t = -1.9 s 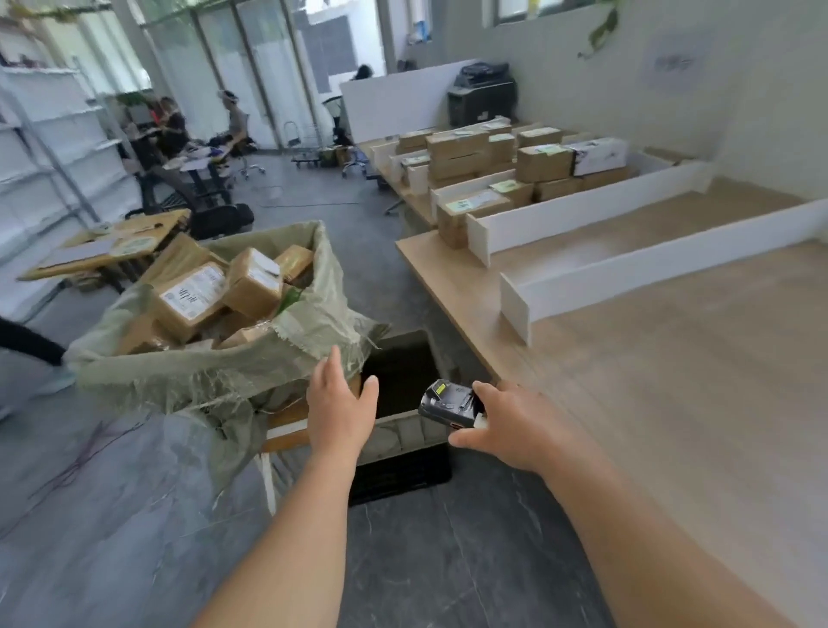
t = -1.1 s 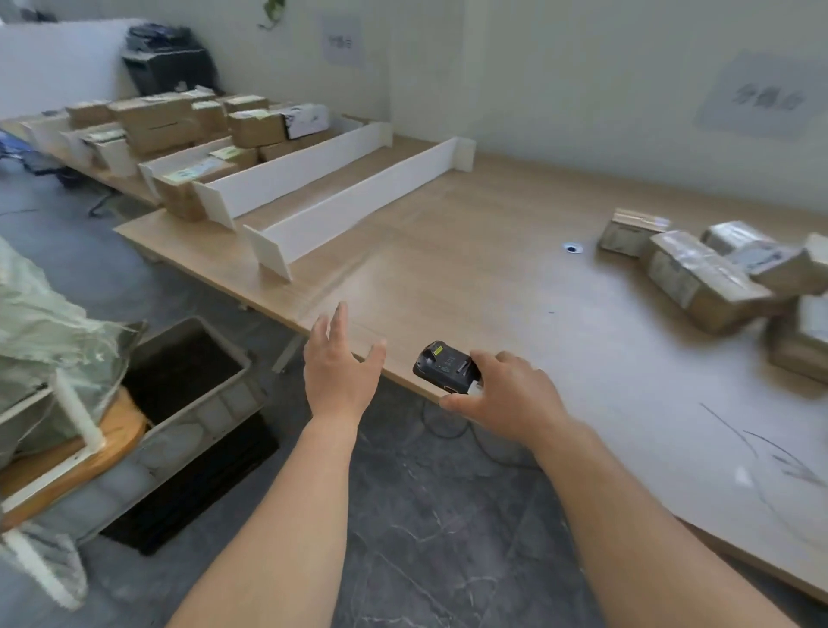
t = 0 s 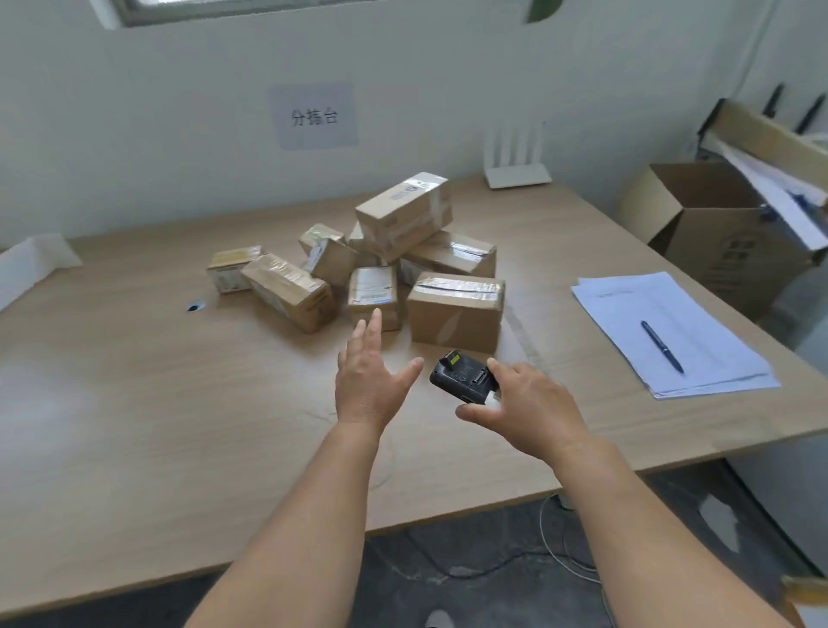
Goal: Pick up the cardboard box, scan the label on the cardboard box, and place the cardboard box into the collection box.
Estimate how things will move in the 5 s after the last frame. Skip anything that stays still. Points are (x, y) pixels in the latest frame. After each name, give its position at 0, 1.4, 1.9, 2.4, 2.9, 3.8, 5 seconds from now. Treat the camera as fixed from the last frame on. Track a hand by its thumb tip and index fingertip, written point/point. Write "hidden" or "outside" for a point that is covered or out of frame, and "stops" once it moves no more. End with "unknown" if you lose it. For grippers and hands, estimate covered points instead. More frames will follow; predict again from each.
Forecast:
black handheld barcode scanner: (463, 377) (559, 332) (559, 324) (534, 330) (543, 336) (516, 344) (485, 368)
cardboard box with label marked 8825: (455, 311) (480, 342) (479, 371) (466, 351) (479, 373) (440, 388) (341, 338)
left hand: (421, 353)/(375, 303) (532, 340)/(468, 309) (509, 378)/(463, 354) (481, 360)/(436, 322) (501, 372)/(457, 337) (450, 369)/(398, 355) (363, 356)/(303, 343)
right hand: (459, 396)/(488, 366) (561, 351)/(573, 339) (558, 344)/(571, 327) (535, 348)/(546, 329) (541, 352)/(554, 338) (512, 358)/(537, 351) (486, 378)/(506, 369)

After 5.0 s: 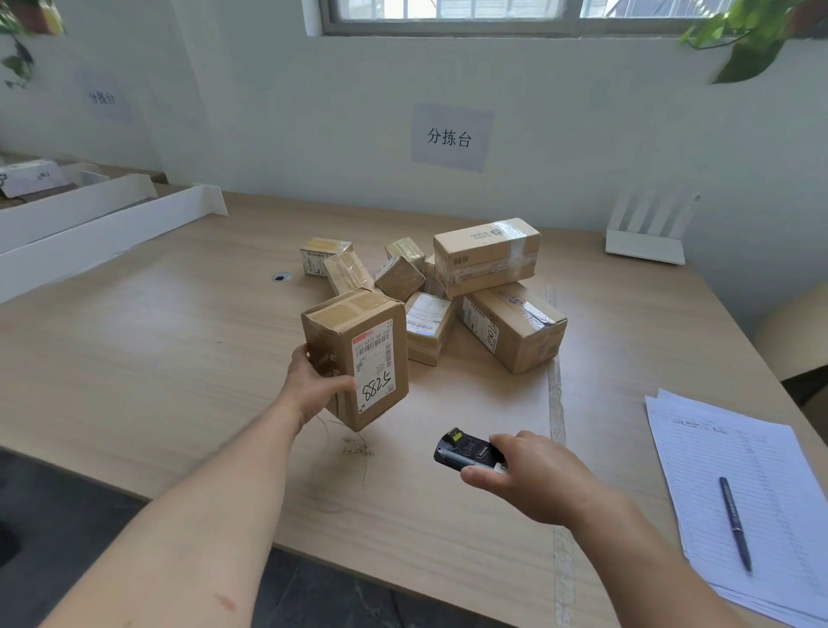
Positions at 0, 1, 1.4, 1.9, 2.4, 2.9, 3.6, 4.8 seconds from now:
black handheld barcode scanner: (468, 452) (487, 462) (483, 470) (342, 490) (8, 579) outside outside outside
cardboard box with label marked 8825: (357, 357) (369, 362) (364, 367) (185, 449) outside outside outside outside
left hand: (361, 384)/(322, 348) (356, 379)/(342, 345) (349, 389)/(333, 354) (185, 468)/(140, 447) outside outside unknown
right hand: (461, 463)/(494, 463) (479, 476)/(512, 473) (475, 501)/(500, 471) (339, 526)/(361, 470) outside/(35, 533) outside outside outside

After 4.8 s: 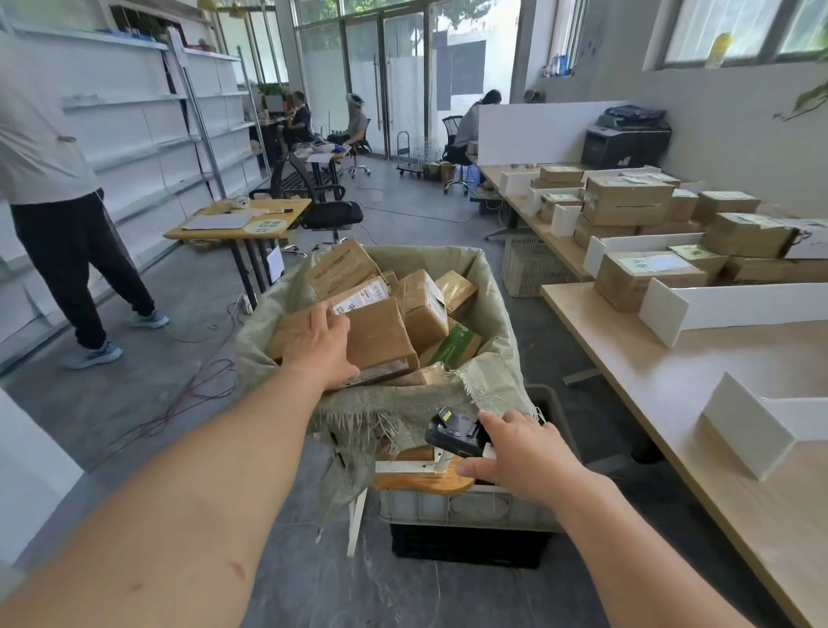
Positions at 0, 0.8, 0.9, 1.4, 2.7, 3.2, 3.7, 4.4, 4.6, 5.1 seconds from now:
black handheld barcode scanner: (457, 434) (458, 448) (459, 450) (471, 452) hidden hidden hidden hidden hidden hidden
left hand: (356, 367)/(344, 323) (357, 382)/(339, 364) (373, 381)/(353, 346) (388, 359)/(375, 328) unknown
right hand: (451, 463)/(477, 416) (448, 476)/(481, 430) (447, 478)/(482, 431) (460, 482)/(495, 435) unknown

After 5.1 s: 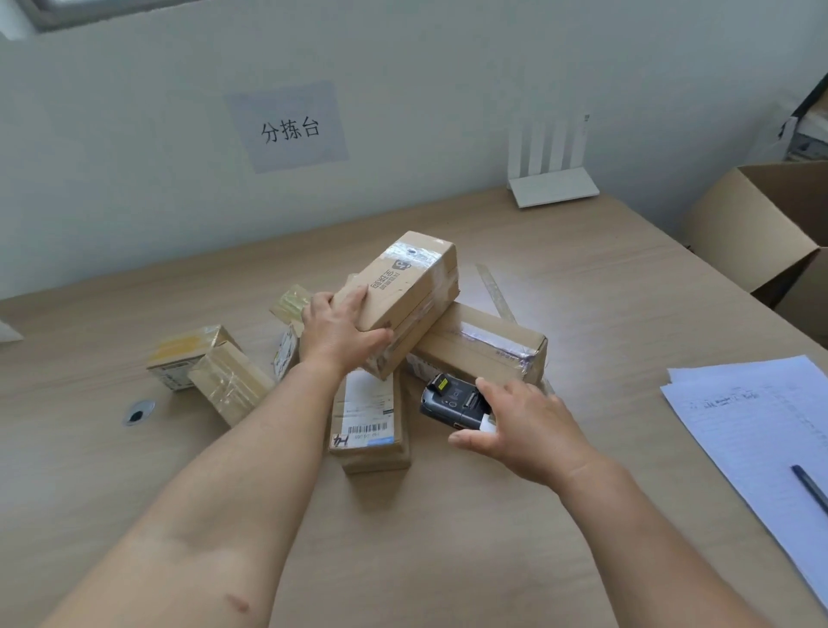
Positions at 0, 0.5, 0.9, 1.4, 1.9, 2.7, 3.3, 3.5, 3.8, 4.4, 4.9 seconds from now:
black handheld barcode scanner: (455, 401) (301, 544) outside outside outside outside outside outside outside outside hidden
long taped cardboard box with printed logo: (399, 300) (231, 432) outside outside outside outside outside outside outside outside hidden
left hand: (388, 328)/(359, 281) (186, 520)/(133, 466) outside outside outside outside outside outside outside outside unknown
right hand: (445, 426)/(475, 379) (275, 605)/(327, 510) outside outside outside/(280, 622) outside outside outside outside outside unknown

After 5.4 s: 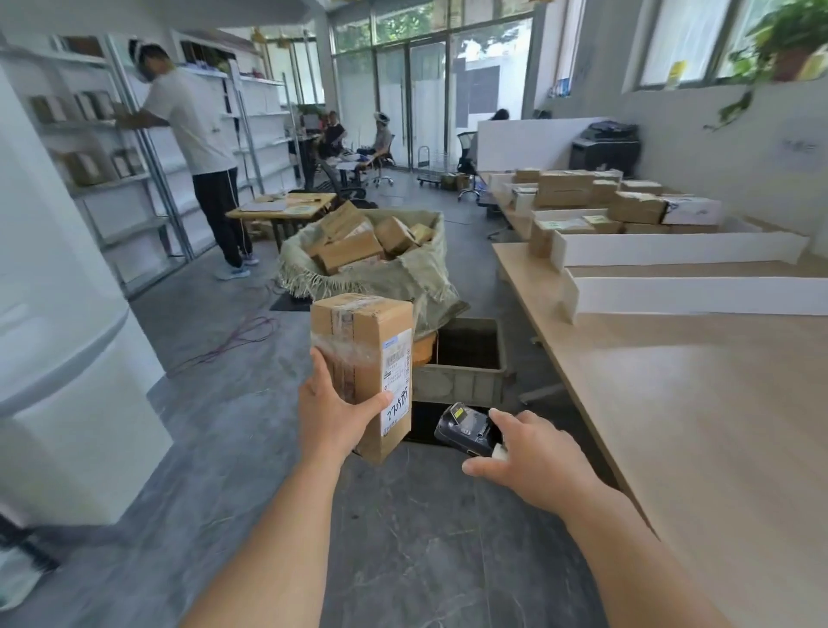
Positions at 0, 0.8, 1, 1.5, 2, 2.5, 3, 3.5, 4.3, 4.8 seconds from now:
black handheld barcode scanner: (467, 431) (431, 295) (437, 277) (449, 242) (439, 217) (438, 220) (467, 238) (540, 281) (817, 541) outside
long taped cardboard box with printed logo: (364, 373) (365, 258) (376, 234) (387, 177) (393, 190) (399, 213) (400, 218) (400, 218) hidden hidden
left hand: (388, 391)/(306, 346) (386, 257)/(335, 219) (394, 237)/(350, 195) (392, 192)/(375, 145) (395, 195)/(395, 158) (399, 196)/(401, 178) (443, 210)/(446, 187) (520, 260)/(522, 228) (789, 456)/(821, 391) outside
right hand: (458, 456)/(486, 401) (426, 304)/(441, 283) (431, 286)/(447, 272) (443, 246)/(459, 234) (432, 221)/(449, 209) (431, 224)/(449, 212) (456, 242)/(480, 236) (526, 288)/(557, 291) (763, 527)/outside outside

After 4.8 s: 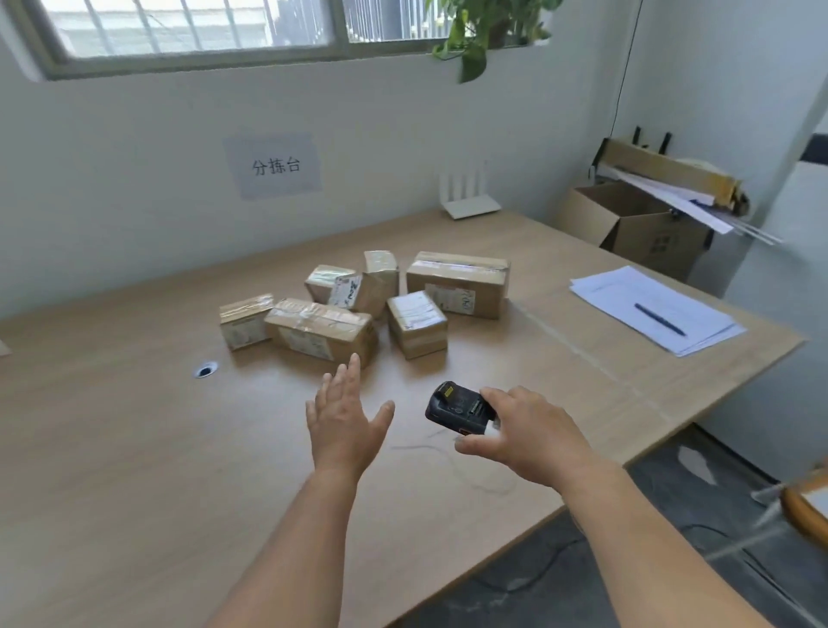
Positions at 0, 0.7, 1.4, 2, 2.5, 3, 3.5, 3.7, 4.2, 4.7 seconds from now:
black handheld barcode scanner: (461, 409) (488, 331) (525, 305) (516, 301) (523, 299) (498, 315) (501, 320) (504, 321) stops
small cardboard box with white and blue label: (417, 324) (417, 324) (422, 322) (467, 331) (459, 324) (400, 321) (367, 289) stops
left hand: (387, 395)/(347, 349) (426, 312)/(388, 313) (450, 319)/(418, 314) (478, 310)/(454, 304) (476, 306)/(431, 300) (414, 325)/(381, 322) (379, 298)/(349, 285) stops
right hand: (451, 436)/(477, 403) (485, 340)/(499, 323) (530, 312)/(527, 300) (521, 307)/(518, 295) (525, 307)/(526, 295) (502, 320)/(503, 314) (504, 325)/(510, 322) (507, 325)/(511, 322) (512, 329)/(522, 325) (514, 336)/(517, 325)

